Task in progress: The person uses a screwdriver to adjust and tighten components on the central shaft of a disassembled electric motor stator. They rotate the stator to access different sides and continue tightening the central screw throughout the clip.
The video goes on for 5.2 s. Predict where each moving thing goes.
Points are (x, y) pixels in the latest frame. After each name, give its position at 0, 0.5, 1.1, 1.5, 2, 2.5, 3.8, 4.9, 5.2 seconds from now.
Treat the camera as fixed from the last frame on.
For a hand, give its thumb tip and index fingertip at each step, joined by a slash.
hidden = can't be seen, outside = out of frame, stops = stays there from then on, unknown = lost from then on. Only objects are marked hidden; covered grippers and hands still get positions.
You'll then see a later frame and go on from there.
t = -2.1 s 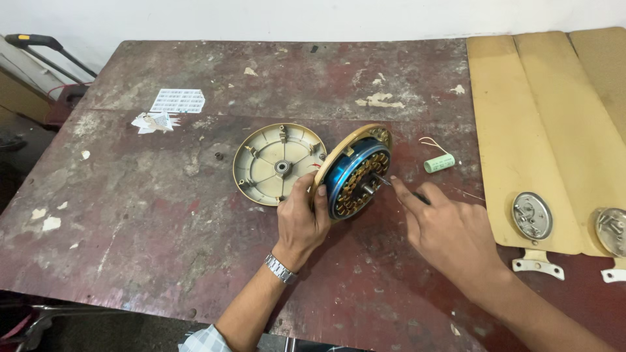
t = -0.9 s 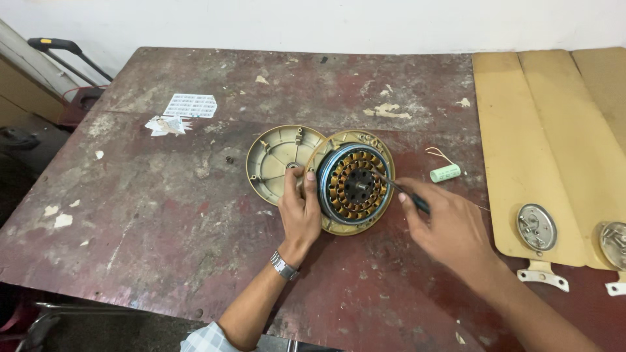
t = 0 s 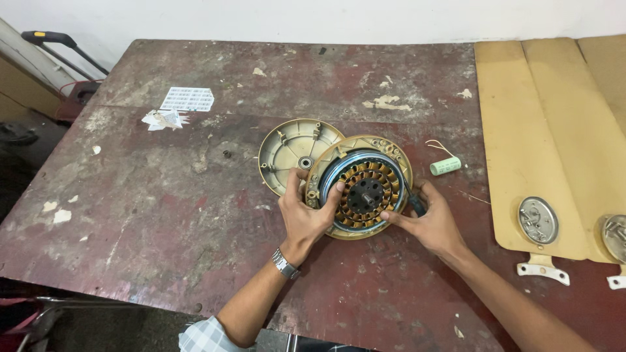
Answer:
gold fan motor housing with blue stator and copper coils: (360, 188) (360, 189) (361, 189) (365, 190) (387, 209) (391, 214) (391, 220) (377, 207) (376, 206)
screwdriver with dark green handle: (416, 201) (437, 190) (419, 210) (425, 216) (415, 238) (406, 239) (402, 233) (383, 214) (386, 211)
left hand: (339, 183)/(315, 177) (313, 178)/(314, 183) (311, 176)/(314, 182) (315, 180)/(316, 184) (337, 183)/(339, 190) (340, 184)/(342, 191) (342, 185)/(343, 190) (330, 177)/(333, 183) (328, 176)/(332, 184)
right hand: (383, 216)/(402, 186) (426, 197)/(447, 171) (422, 216)/(445, 196) (426, 217)/(460, 219) (410, 265)/(414, 261) (418, 268)/(430, 278) (414, 276)/(428, 276) (417, 228)/(426, 232) (424, 224)/(433, 227)

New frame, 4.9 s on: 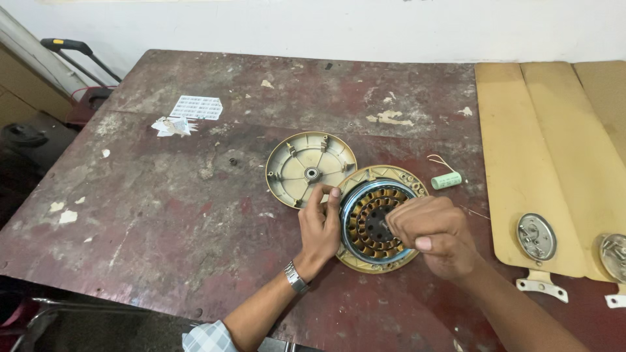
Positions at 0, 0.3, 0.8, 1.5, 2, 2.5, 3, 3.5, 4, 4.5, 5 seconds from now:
screwdriver with dark green handle: (388, 226) (391, 223) (392, 223) (395, 223) (393, 221) hidden hidden hidden hidden (379, 240) (383, 232)
right hand: (422, 240)/(429, 244) (428, 236)/(436, 240) (398, 246)/(417, 239) (436, 233)/(444, 238) (438, 233)/(443, 243) (407, 236)/(421, 234) (413, 272)/(430, 261) (401, 277)/(413, 272) (408, 267)/(425, 262) (414, 273)/(420, 272) (414, 236)/(422, 253)

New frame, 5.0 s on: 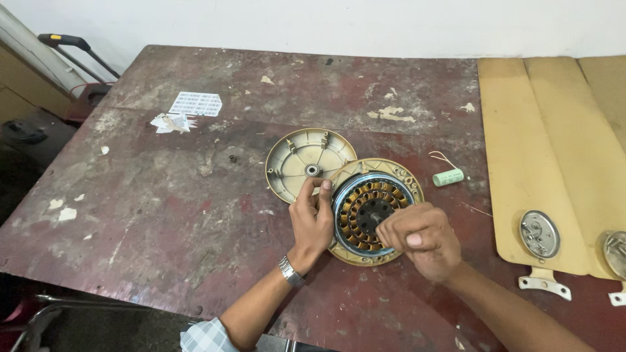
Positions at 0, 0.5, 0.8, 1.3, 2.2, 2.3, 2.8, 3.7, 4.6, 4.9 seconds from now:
screwdriver with dark green handle: (381, 228) (390, 220) (382, 219) hidden hidden hidden hidden hidden (394, 223) (417, 211)
left hand: (326, 181)/(328, 186) (327, 180)/(327, 186) (327, 181)/(327, 185) (328, 182)/(329, 186) (332, 183)/(333, 187) (333, 183)/(333, 187) (333, 184)/(333, 187) (332, 183)/(333, 189) (334, 184)/(334, 187) (351, 192)/(337, 185)
right hand: (412, 233)/(421, 250) (427, 232)/(432, 243) (424, 235)/(430, 242) (392, 248)/(412, 251) (406, 249)/(420, 245) (408, 246)/(421, 237) (412, 254)/(425, 246) (423, 248)/(431, 247) (428, 242)/(439, 237) (458, 222)/(464, 237)

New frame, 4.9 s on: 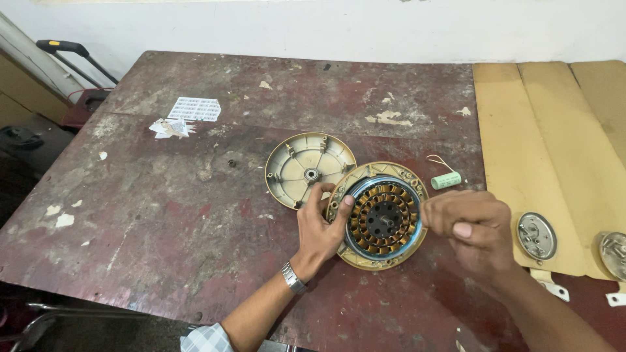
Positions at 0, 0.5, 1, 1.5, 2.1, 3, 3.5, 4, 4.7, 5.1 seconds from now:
gold fan motor housing with blue stator and copper coils: (379, 216) (378, 212) (377, 217) (386, 226) (395, 255) (394, 234) (394, 229) (403, 271) (397, 278) (396, 276)
screwdriver with dark green handle: (417, 214) (442, 204) (444, 209) (457, 214) (445, 234) (439, 220) (440, 209) hidden hidden hidden
left hand: (350, 196)/(336, 189) (358, 210)/(337, 186) (347, 216)/(335, 189) (353, 236)/(345, 212) (360, 281)/(363, 234) (358, 252)/(382, 194) (359, 254)/(370, 185) (361, 292)/(385, 241) (354, 290)/(359, 259) (357, 296)/(362, 260)
right hand: (457, 224)/(463, 239) (411, 217)/(416, 184) (411, 216)/(418, 189) (440, 213)/(433, 205) (422, 255)/(414, 217) (451, 242)/(407, 194) (448, 224)/(418, 199) (433, 259)/(425, 242) (433, 263)/(424, 250) (430, 264)/(421, 251)

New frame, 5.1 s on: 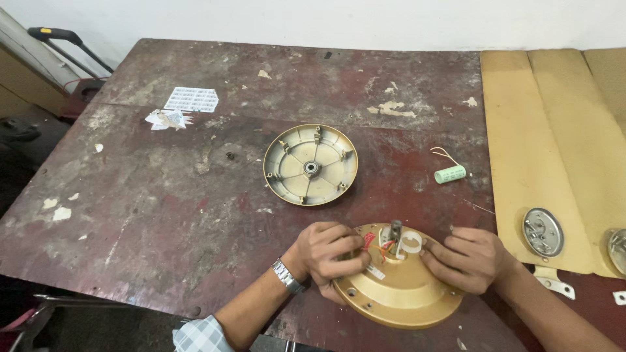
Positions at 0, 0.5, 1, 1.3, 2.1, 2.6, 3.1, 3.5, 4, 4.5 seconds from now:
gold fan motor housing with blue stator and copper coils: (398, 276) (399, 263) (395, 232) (395, 238) (397, 236) (398, 237) (401, 232) (397, 221) (401, 225) (407, 226)
screwdriver with dark green handle: hidden hidden hidden hidden hidden (509, 235) (427, 256) (405, 214) (419, 192) (432, 196)
left hand: (358, 296)/(363, 259) (359, 283)/(361, 241) (358, 214)/(360, 211) (372, 223)/(368, 203) (370, 225)/(366, 207) (359, 211)/(364, 207) (356, 195)/(364, 210) (350, 180)/(365, 202) (352, 183)/(361, 203) (355, 182)/(363, 204)
right hand: (434, 264)/(425, 250) (433, 252)/(425, 232) (439, 198)/(427, 206) (428, 222)/(421, 204) (444, 219)/(426, 189) (545, 253)/(517, 252) (516, 327)/(485, 305) (446, 220)/(452, 238) (423, 176)/(434, 208) (424, 178)/(449, 206)

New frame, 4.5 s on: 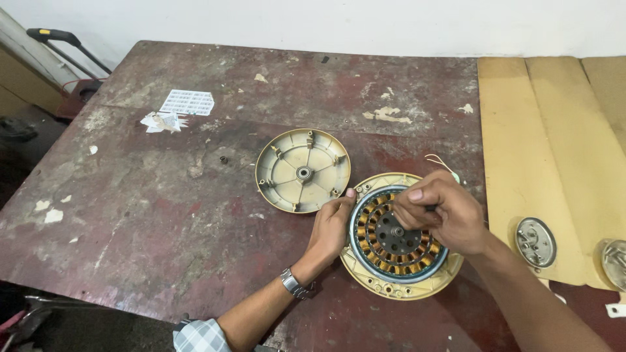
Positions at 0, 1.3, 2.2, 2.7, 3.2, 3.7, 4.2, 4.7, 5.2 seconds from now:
gold fan motor housing with blue stator and copper coils: (401, 235) (371, 214) (381, 221) (382, 219) (384, 223) stops
screwdriver with dark green handle: (425, 206) (386, 232) (439, 230) (426, 232) (425, 244) (428, 237) (426, 244) (433, 238) (435, 230)
left hand: (349, 190)/(358, 212) (331, 188)/(330, 198) (349, 212)/(345, 190) (372, 229)/(369, 188) (382, 230)/(388, 167) (385, 234)/(395, 171) (385, 232)/(394, 169) (388, 229)/(394, 167) (390, 230)/(396, 169)
right hand: (418, 188)/(443, 217) (427, 257)/(431, 270) (422, 236)/(417, 225) (411, 242)/(408, 223) (427, 255)/(418, 231) (428, 245)/(419, 223) (426, 252)/(411, 226) (429, 247)/(423, 230) (433, 240)/(430, 229)

